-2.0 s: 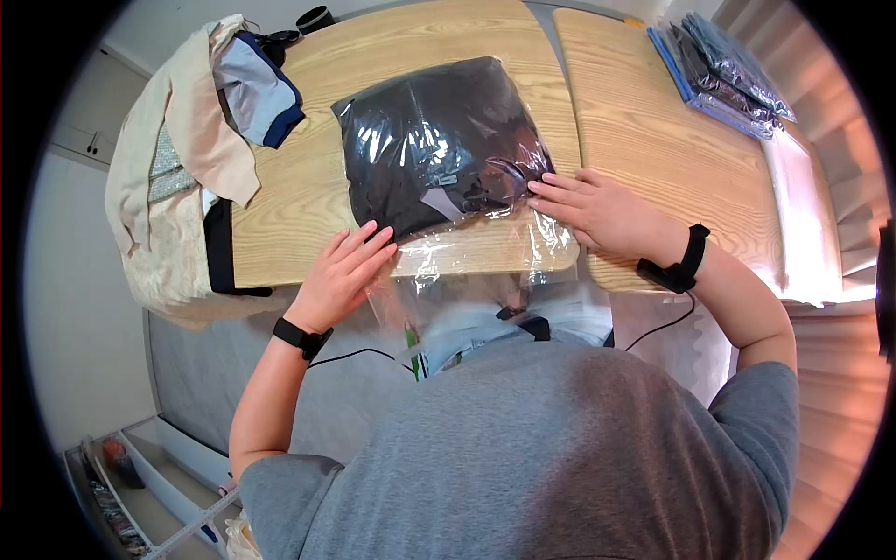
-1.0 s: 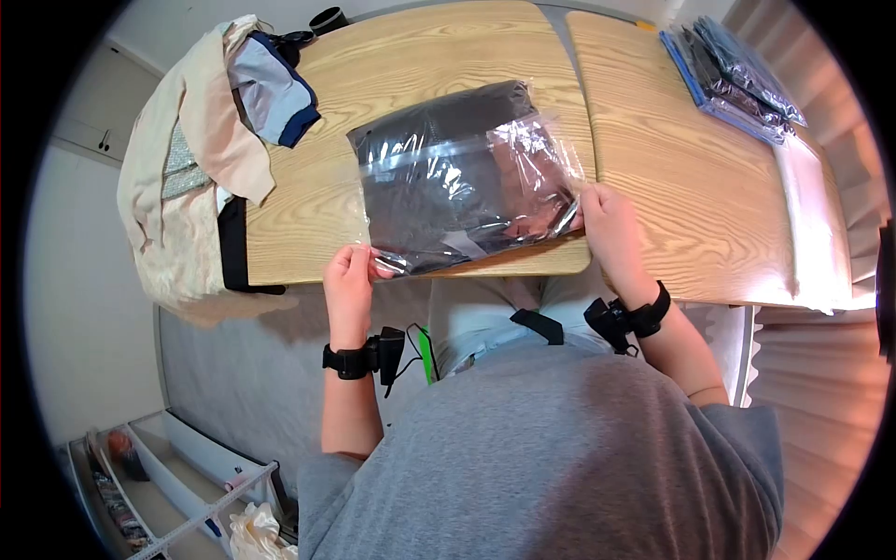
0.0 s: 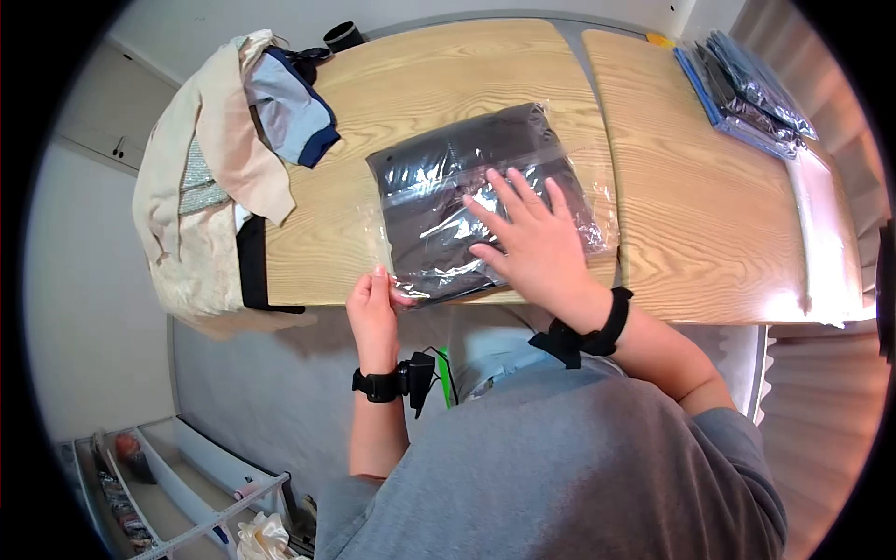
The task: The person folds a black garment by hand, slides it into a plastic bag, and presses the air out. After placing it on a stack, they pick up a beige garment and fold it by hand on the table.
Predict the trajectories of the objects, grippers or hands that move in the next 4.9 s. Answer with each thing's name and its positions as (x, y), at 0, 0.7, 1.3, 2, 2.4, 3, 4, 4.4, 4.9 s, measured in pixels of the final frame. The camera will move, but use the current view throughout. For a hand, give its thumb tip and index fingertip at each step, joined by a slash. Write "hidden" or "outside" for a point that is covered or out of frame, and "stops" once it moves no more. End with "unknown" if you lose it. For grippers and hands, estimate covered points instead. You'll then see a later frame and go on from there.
black garment in clear plastic bag: (476, 202) (463, 199) (464, 195) (464, 192) (463, 188) (468, 186) (480, 180) (466, 190) (418, 138)
left hand: (378, 263)/(393, 279) (477, 258)/(470, 185) unknown

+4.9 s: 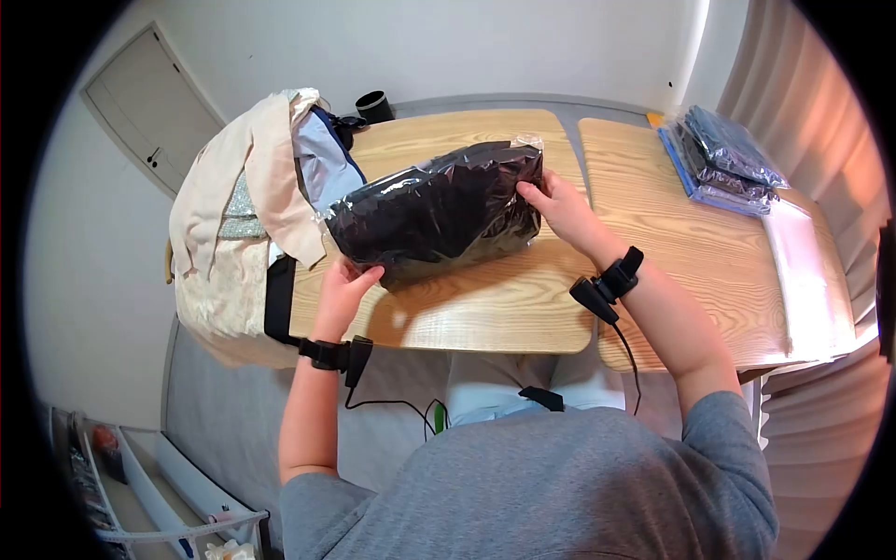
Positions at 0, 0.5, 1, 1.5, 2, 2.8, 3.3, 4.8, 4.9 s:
black garment in clear plastic bag: (437, 210) (472, 232) (495, 280) (492, 273) (492, 274) (492, 267) (495, 268) (514, 276) (514, 276)
left hand: (378, 264)/(371, 240) (390, 241)/(392, 243) (460, 301)/(445, 243) unknown
right hand: (516, 181)/(512, 173) (547, 202)/(545, 194) (532, 284)/(532, 244) (518, 313)/(502, 270) (517, 312)/(500, 269) (524, 300)/(496, 248) (526, 279)/(500, 234) (628, 284)/(623, 276) (616, 292)/(619, 287)

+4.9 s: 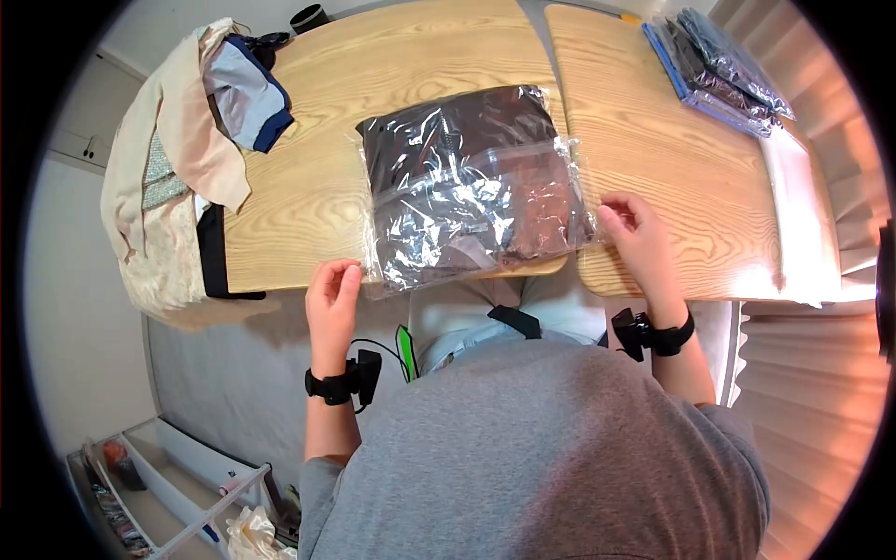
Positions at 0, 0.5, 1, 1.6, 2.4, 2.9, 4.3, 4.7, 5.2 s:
black garment in clear plastic bag: (470, 185) (472, 183) (465, 179) (470, 164) (465, 167) hidden (468, 159) (428, 127) (417, 93)
left hand: (354, 265)/(355, 262) (369, 240)/(371, 253) (373, 225)/(368, 248) (454, 225)/(443, 154) (470, 221)/(459, 149) unknown
right hand: (602, 205)/(604, 197) (588, 188)/(590, 205) (566, 204)/(578, 180) (484, 203)/(479, 162) (482, 194)/(473, 152) unknown

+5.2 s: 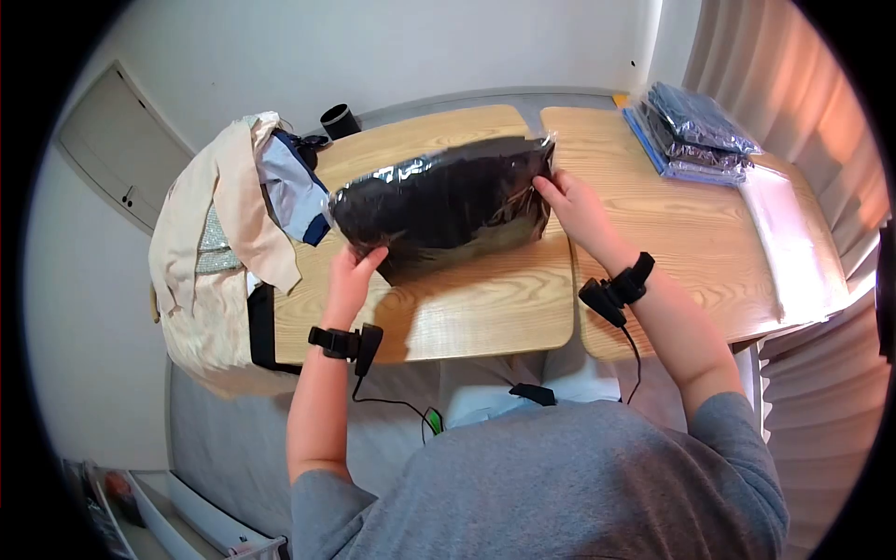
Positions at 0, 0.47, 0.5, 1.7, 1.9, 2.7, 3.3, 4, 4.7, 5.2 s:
black garment in clear plastic bag: (442, 204) (485, 280) (484, 279) (478, 279) (479, 279) (482, 282) (483, 279) (570, 158) (588, 144) (587, 137)
left hand: (383, 248)/(380, 234) (417, 283)/(412, 290) (415, 280)/(402, 277) (475, 332)/(478, 270) unknown
right hand: (534, 175)/(539, 181) (538, 227)/(553, 243) (536, 227)/(550, 232) (508, 311)/(489, 268) (508, 311)/(488, 269) (544, 253)/(559, 219) (535, 264)/(553, 236) (673, 181)/(668, 177) (687, 208)/(677, 206) (688, 207)/(677, 206)

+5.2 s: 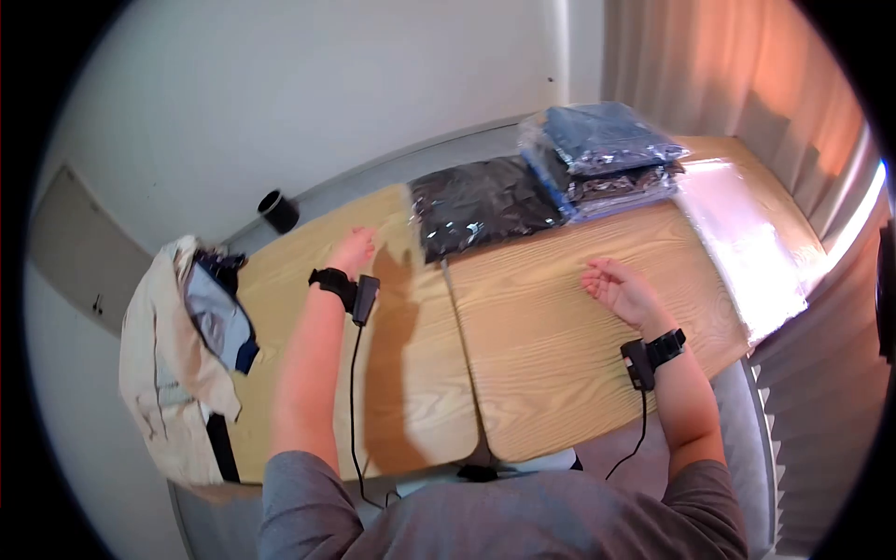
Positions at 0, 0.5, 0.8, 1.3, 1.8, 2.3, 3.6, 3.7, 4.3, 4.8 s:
beige sweater: (160, 322) (160, 322) (159, 325) (136, 330) (226, 441) (357, 409) (400, 376) (399, 376) (398, 379) (390, 377)
left hand: (370, 223)/(366, 227) (232, 337)/(223, 335) (202, 374)/(192, 370) (212, 318)/(220, 318) (434, 476)/(422, 474) (316, 466)/(297, 441) (299, 413)/(287, 385) (305, 430)/(295, 402) (262, 396)/(257, 384) (256, 397)/(257, 393)
right hand: (602, 259)/(590, 261) (602, 259)/(592, 259) (601, 257)/(594, 257) (602, 255)/(597, 257) (480, 363)/(442, 392) (517, 355)/(498, 358) (452, 288)/(465, 269) (445, 299)/(458, 281) (511, 287)/(519, 261) (487, 244)/(491, 238)

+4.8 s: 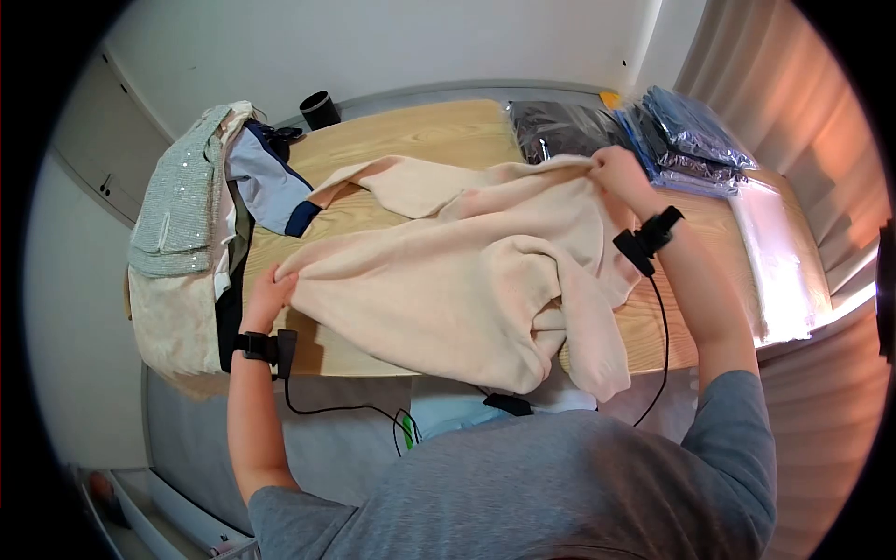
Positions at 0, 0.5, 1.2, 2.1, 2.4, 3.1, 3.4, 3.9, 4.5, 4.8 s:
beige sweater: (462, 273) (460, 214) (474, 224) (469, 268) (468, 247) (453, 266) (445, 287) (463, 297) (465, 289) (482, 287)
left hand: (297, 269)/(296, 266) (340, 247)/(333, 232) (328, 295)/(327, 288) (280, 320)/(279, 321) (288, 315)/(279, 300) (295, 328)/(296, 319) (283, 337)/(284, 338) (292, 343)/(289, 346) (294, 336)/(281, 339) (295, 274)/(286, 241)
right hand: (592, 172)/(594, 169) (566, 227)/(575, 204) (767, 276)/(758, 270) (768, 203)/(753, 177) (640, 211)/(628, 214) (603, 304)/(619, 297) (639, 272)/(641, 266) (602, 271)/(604, 270) (609, 299)/(611, 287) (631, 308)/(625, 303)

